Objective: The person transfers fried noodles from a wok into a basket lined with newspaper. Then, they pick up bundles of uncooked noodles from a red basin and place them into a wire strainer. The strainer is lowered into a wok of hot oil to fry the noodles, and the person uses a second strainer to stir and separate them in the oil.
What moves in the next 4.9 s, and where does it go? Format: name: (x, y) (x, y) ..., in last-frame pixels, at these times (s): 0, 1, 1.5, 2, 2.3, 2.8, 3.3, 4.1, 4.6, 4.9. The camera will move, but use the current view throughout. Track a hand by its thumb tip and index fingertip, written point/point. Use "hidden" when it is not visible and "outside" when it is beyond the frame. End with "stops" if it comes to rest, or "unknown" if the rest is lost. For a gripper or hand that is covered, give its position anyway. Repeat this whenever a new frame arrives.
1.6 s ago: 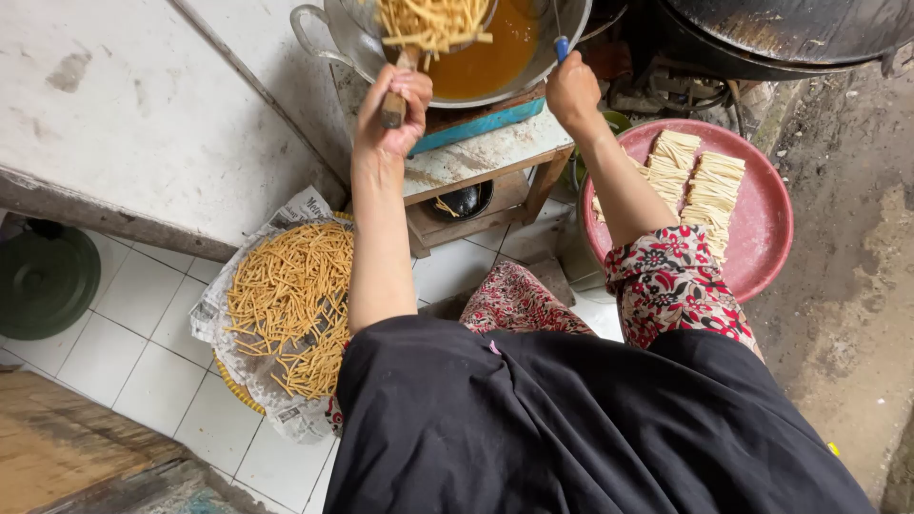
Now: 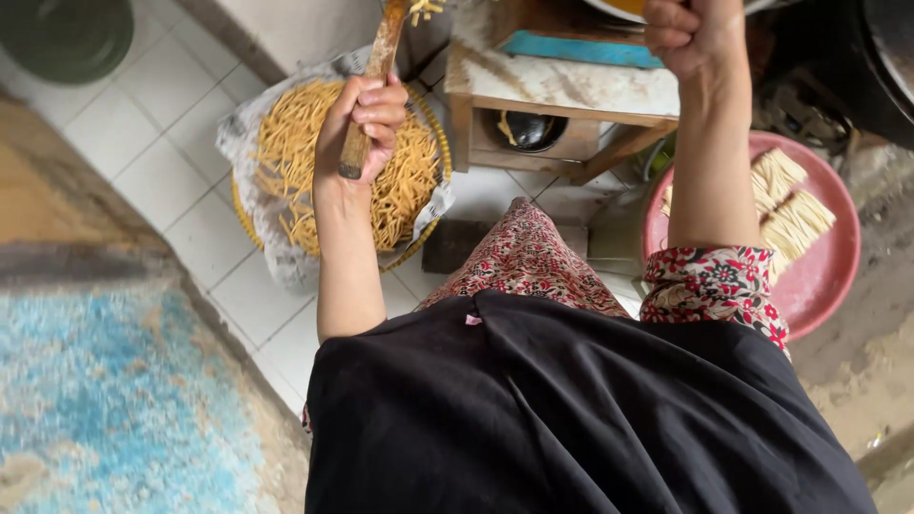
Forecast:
large wire strainer with wooden handle: (391, 20) (276, 221) (277, 208) (281, 198) (287, 192) (297, 190) (312, 184) (314, 184) (241, 238) (241, 246)
small wire strainer with blue handle: hidden (364, 145) (368, 141) (337, 106) (322, 111) (301, 118) (280, 136) (281, 145) (373, 180) (358, 200)
batch of golden fried noodles: (424, 9) (283, 183) (309, 185) (323, 168) stops
left hand: (373, 81)/(386, 81) (310, 235)/(312, 239) (344, 237)/(335, 241) (354, 262)/(333, 262) (358, 261)/(336, 259) (360, 263)/(342, 261) (362, 259)/(337, 257) (361, 260)/(342, 258) (313, 257)/(313, 263) (311, 278)/(311, 280)
right hand: outside (392, 169)/(397, 174) (396, 175)/(406, 167) (370, 138)/(380, 129) (362, 140)/(369, 137) (347, 144)/(348, 137) (322, 153)/(322, 143) (314, 154)/(320, 157) (401, 183)/(410, 178) (393, 211)/(399, 209)

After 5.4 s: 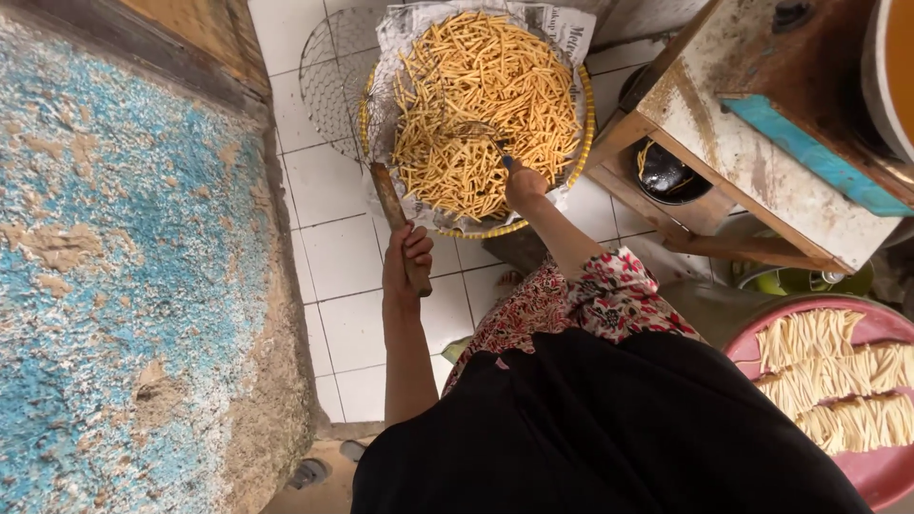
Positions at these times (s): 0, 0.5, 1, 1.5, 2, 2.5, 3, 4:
large wire strainer with wooden handle: (374, 160) (543, 41) outside outside outside outside outside outside
small wire strainer with blue handle: (494, 144) (727, 93) outside outside (903, 454) (791, 496) (789, 491) (847, 492)
left hand: (411, 227)/(410, 225) (510, 178)/(524, 164) (871, 208)/(871, 208) outside outside (896, 254)/(906, 250) (902, 270)/outside (885, 288)/(912, 281)
right hand: (513, 175)/(517, 172) (675, 188)/(705, 168) outside outside (869, 461)/(859, 449) (741, 491)/(737, 495) (738, 491)/(732, 503) (716, 363)/(717, 362)

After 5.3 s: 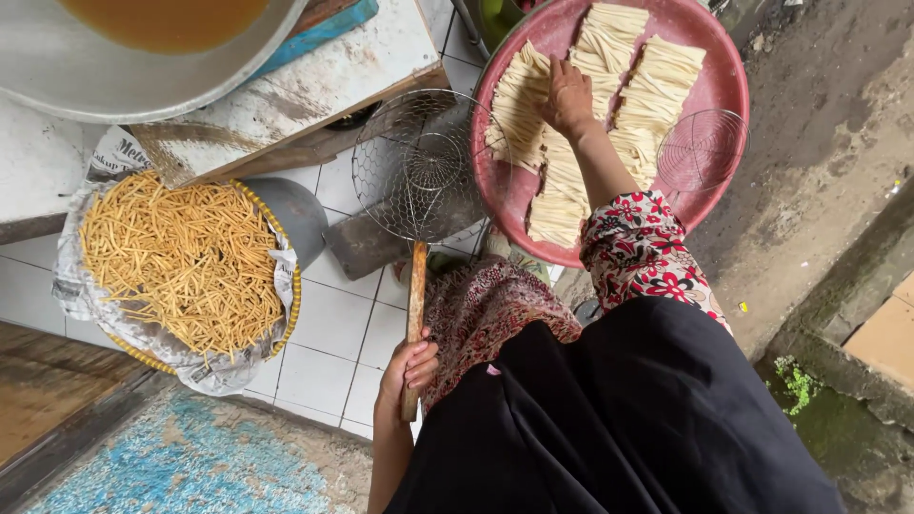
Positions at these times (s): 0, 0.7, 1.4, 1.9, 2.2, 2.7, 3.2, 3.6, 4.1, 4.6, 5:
large wire strainer with wooden handle: (420, 236) (430, 219) (436, 137) (462, 94) (480, 71) (479, 61) (469, 69) (471, 84) (472, 79) (473, 74) (468, 70)
bundle of uncooked noodles: (528, 74) (528, 74) (521, 88) (529, 89) (533, 89) (539, 100) (551, 127) (556, 83) (505, 40) (517, 51) (505, 53)
left hand: (425, 344)/(426, 333) (431, 325)/(434, 315) (431, 259)/(434, 248) (445, 215)/(450, 204) (453, 196)/(458, 186) (450, 175)/(456, 165) (444, 171)/(446, 164) (449, 180)/(451, 173) stops
right hand: (533, 106)/(552, 53) (519, 102)/(536, 62) (533, 97)/(537, 66) (538, 101)/(550, 67) (536, 109)/(546, 78) (532, 111)/(554, 96) (551, 135)/(551, 138) (562, 105)/(557, 98) (516, 53)/(524, 35) (578, 45)/(578, 39) (527, 145)/(539, 102)

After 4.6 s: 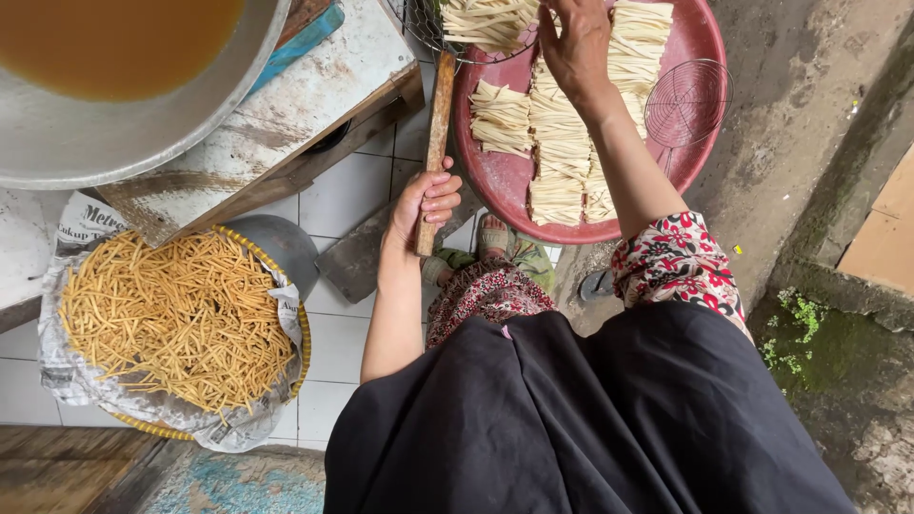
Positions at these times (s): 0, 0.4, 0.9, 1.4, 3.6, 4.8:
large wire strainer with wooden handle: (447, 53) (441, 49) (441, 40) (437, 37) (426, 62) (424, 41)
bundle of uncooked noodles: (488, 20) (476, 24) (477, 20) (472, 17) (458, 24) (454, 11)
bundle of uncooked noodles: (500, 107) (500, 107) (500, 107) (491, 112) outside outside
right hand: (548, 4)/outside (508, 122)/(512, 75) (510, 128)/(503, 81) (497, 126)/(498, 100) unknown

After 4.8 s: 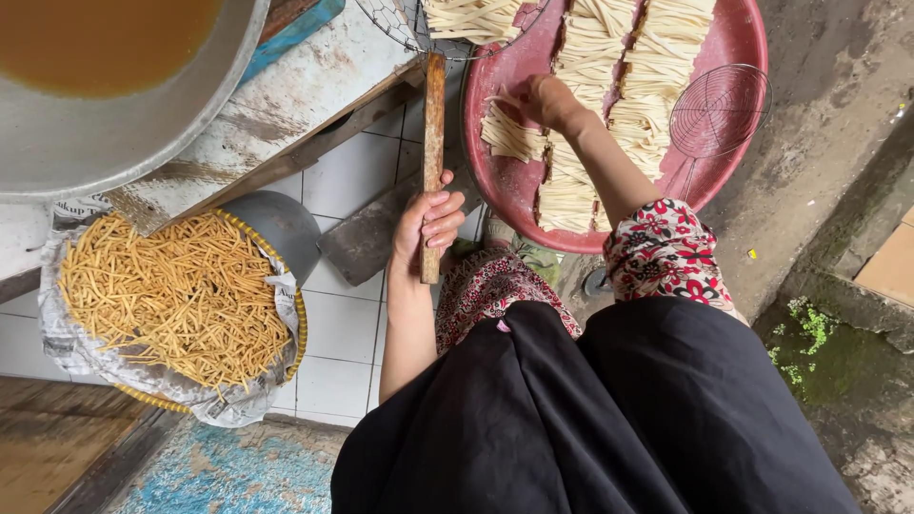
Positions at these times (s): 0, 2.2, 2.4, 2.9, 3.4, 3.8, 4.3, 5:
large wire strainer with wooden handle: (436, 53) (430, 86) (439, 86) (444, 99) (457, 110) (454, 109) (463, 115) (459, 122)
bundle of uncooked noodles: (471, 21) (465, 47) (473, 59) (477, 73) (495, 81) (491, 84) (499, 90) (497, 93)
bundle of uncooked noodles: (480, 4) (480, 14) (483, 44) (485, 58) (507, 62) (503, 68) (513, 72) (512, 72)
small bundle of uncooked noodles: (566, 216) (566, 216) (566, 216) (566, 216) (560, 211) (558, 212) (564, 217) (583, 233)
left hand: (444, 196)/(445, 183) (437, 207)/(441, 194) (438, 207)/(442, 194) (430, 214)/(435, 201) (438, 223)/(442, 213) (433, 222)/(440, 209) (440, 225)/(446, 213) (440, 228)/(446, 217)

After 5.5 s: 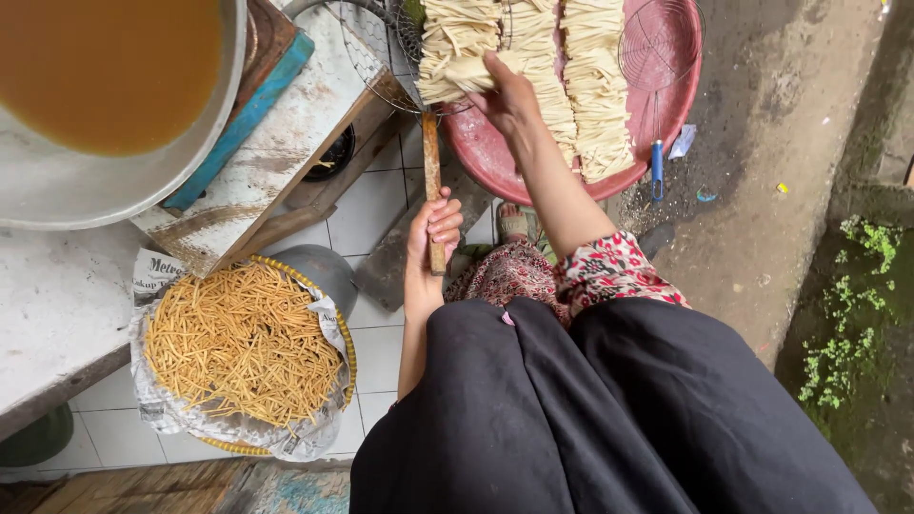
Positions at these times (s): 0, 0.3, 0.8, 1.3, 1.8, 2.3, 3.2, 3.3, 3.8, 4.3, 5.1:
large wire strainer with wooden handle: (428, 111) (425, 112) (451, 110) (462, 96) (365, 8) (93, 202) (24, 304) (18, 301) (14, 248) outside outside
small wire strainer with blue handle: (657, 97) (657, 97) (659, 106) (694, 75) outside (273, 46) (118, 194) (114, 192) (94, 171) (74, 95) outside
bundle of uncooked noodles: (457, 50) (455, 52) (485, 50) (506, 26) outside (54, 110) outside outside outside outside outside
bundle of uncooked noodles: (461, 20) (458, 20) (491, 22) outside outside hidden hidden hidden hidden outside outside
small bundle of uncooked noodles: (468, 74) (447, 84) (496, 75) (528, 65) (446, 38) (69, 303) outside outside outside outside outside
left hand: (445, 202)/(443, 194) (443, 203)/(442, 194) (456, 202)/(457, 194) (467, 202)/(469, 191) (408, 154)/(408, 141) (209, 251)/(202, 263) (115, 317)/(118, 343) (110, 315)/(113, 339) (110, 281)/(126, 263) (115, 256)/(124, 232) (88, 211)/(83, 185)
right hand: (487, 55)/(482, 64) (550, 100)/(576, 89) (647, 175)/(666, 155) (670, 144)/(679, 135) (602, 50)/(602, 45) (354, 56)/(351, 59) (198, 155)/(206, 154) (193, 153)/(203, 155) (187, 137)/(194, 145) (187, 93)/(198, 92) (154, 5)/(163, 18)

